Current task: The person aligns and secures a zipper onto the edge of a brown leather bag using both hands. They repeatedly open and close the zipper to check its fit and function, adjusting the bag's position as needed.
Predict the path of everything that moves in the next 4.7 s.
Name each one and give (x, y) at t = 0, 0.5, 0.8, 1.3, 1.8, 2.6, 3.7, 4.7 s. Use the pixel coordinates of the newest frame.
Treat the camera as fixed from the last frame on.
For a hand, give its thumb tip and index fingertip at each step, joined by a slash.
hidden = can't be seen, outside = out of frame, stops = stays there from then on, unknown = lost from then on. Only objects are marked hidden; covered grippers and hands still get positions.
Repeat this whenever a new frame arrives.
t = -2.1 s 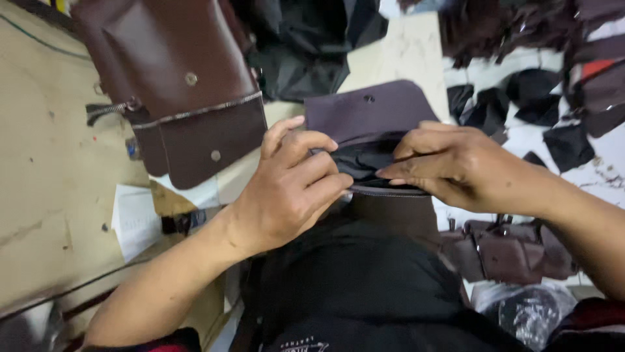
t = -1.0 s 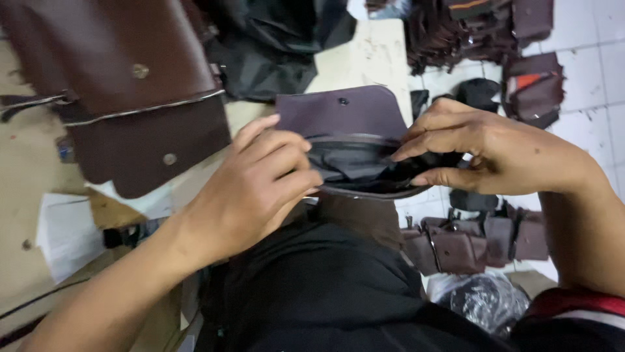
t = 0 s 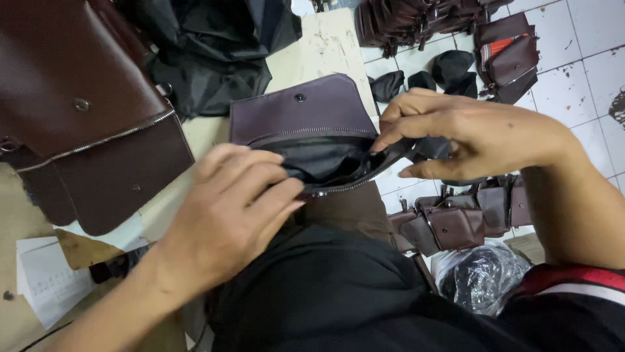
small brown leather bag with purple flap and zipper: (312, 154) (318, 143) (315, 146) (324, 155) (323, 153) (331, 154) stops
left hand: (303, 197)/(294, 186) (293, 163)/(307, 153) (354, 182)/(346, 169) (369, 201)/(351, 193) (356, 198)/(331, 195) (355, 196)/(336, 191) (356, 194)/(346, 191) (356, 197)/(346, 190)
right hand: (410, 176)/(371, 153) (379, 166)/(366, 154) (380, 177)/(364, 164) (387, 200)/(368, 185) (381, 194)/(367, 181) (381, 192)/(372, 183) (387, 185)/(378, 180) (388, 200)/(368, 177)

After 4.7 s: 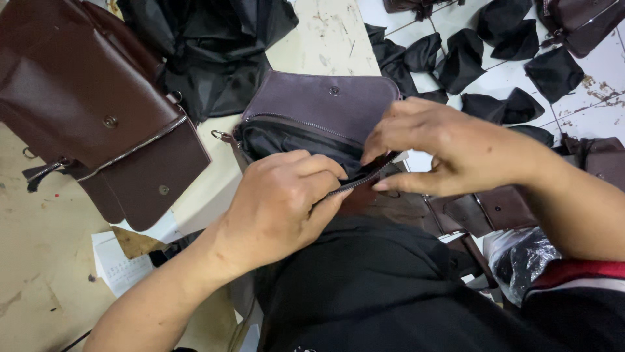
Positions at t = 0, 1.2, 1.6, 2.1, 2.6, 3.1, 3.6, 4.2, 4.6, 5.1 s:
left hand: (348, 191)/(340, 183) (344, 193)/(331, 192) (342, 194)/(332, 190) (337, 192)/(330, 190) (331, 194)/(325, 189) (327, 177)/(326, 177) (331, 178)/(325, 187) (314, 175)/(315, 177) (317, 177)/(315, 179) (307, 171)/(298, 172)
right hand: (384, 192)/(365, 168) (376, 190)/(362, 183) (374, 188)/(364, 183) (367, 190)/(362, 182) (368, 190)/(359, 180) (370, 173)/(361, 162) (366, 176)/(361, 168) (367, 169)/(363, 156) (352, 174)/(352, 166) (355, 164)/(355, 157)

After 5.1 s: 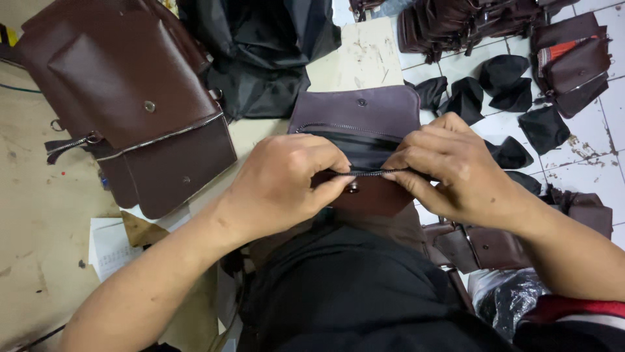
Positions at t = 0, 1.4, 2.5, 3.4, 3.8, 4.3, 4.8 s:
small brown leather bag with purple flap and zipper: (358, 152) (356, 154) (354, 143) (357, 181) (357, 194) (359, 189) (353, 192)
left hand: (345, 176)/(337, 176) (341, 172)/(336, 174) (341, 163)/(334, 165) (347, 235)/(348, 241) (353, 262)/(356, 261) stops
right hand: (389, 176)/(389, 169) (380, 168)/(379, 168) (374, 166)/(370, 156) (388, 226)/(367, 216) (394, 235)/(376, 245) (399, 228)/(387, 240) (382, 233)/(397, 248)

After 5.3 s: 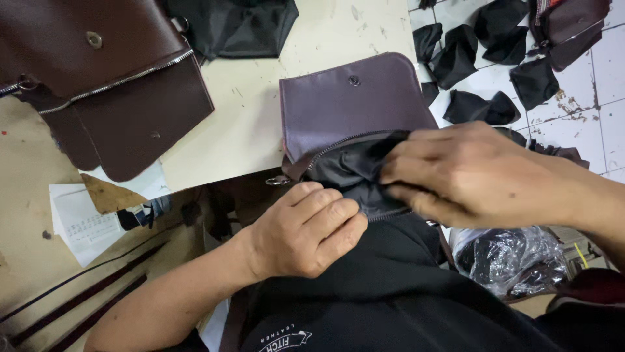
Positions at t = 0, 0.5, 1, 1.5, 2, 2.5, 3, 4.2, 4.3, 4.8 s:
small brown leather bag with purple flap and zipper: (358, 142) (357, 137) (362, 134) (367, 129) (367, 122) (364, 101) (359, 90) (343, 88) (339, 88) (352, 89)
left hand: (361, 217)/(360, 219) (357, 213)/(362, 210) (365, 200)/(367, 200) (369, 183)/(368, 192) (353, 157)/(363, 169) (350, 117)/(353, 108) (341, 94)/(340, 96) (291, 93)/(314, 92) (295, 89)/(314, 95) (319, 108)/(334, 104)
right hand: (401, 194)/(397, 191) (391, 187)/(391, 194) (394, 182)/(396, 189) (387, 179)/(391, 179) (383, 200)/(389, 167) (379, 134)/(366, 112) (354, 101)/(362, 95) (406, 98)/(403, 89) (407, 106)/(403, 95) (402, 132)/(402, 96)

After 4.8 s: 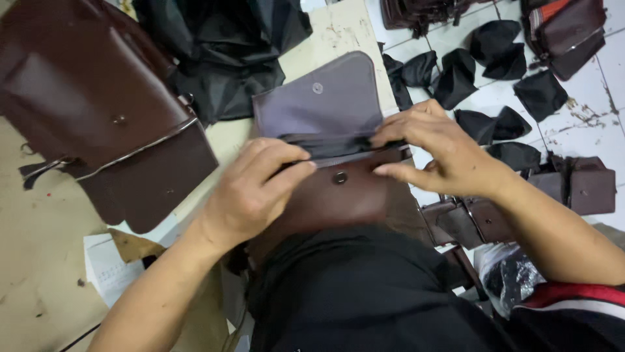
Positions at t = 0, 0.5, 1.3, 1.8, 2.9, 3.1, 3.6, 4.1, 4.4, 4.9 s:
small brown leather bag with purple flap and zipper: (327, 147) (340, 156) (340, 158) (333, 157) (342, 149) (344, 152) (345, 144) (338, 156) (330, 166) (318, 175)
left hand: (296, 169)/(310, 164) (318, 177)/(319, 185) (333, 188)/(337, 175) (305, 185)/(310, 188) (349, 223)/(337, 207) (361, 229)/(343, 209) (369, 222)/(345, 212) (351, 226)/(323, 224) (301, 239)/(307, 239) (275, 225)/(273, 228)
right hand: (380, 178)/(376, 146) (365, 172)/(354, 168) (351, 180)/(349, 173) (407, 160)/(416, 147) (374, 226)/(366, 189) (372, 219)/(364, 206) (376, 215)/(378, 211) (374, 224)/(370, 208) (379, 210)/(404, 202) (350, 188)/(344, 150)

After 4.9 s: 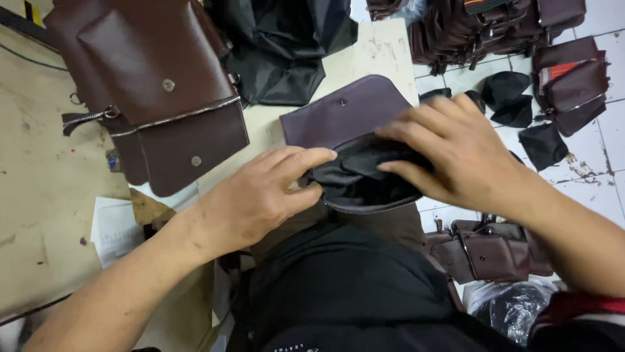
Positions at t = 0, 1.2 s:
left hand: (309, 191)/(306, 194) (337, 160)/(328, 158)
right hand: (382, 169)/(382, 135) (374, 150)/(390, 142)

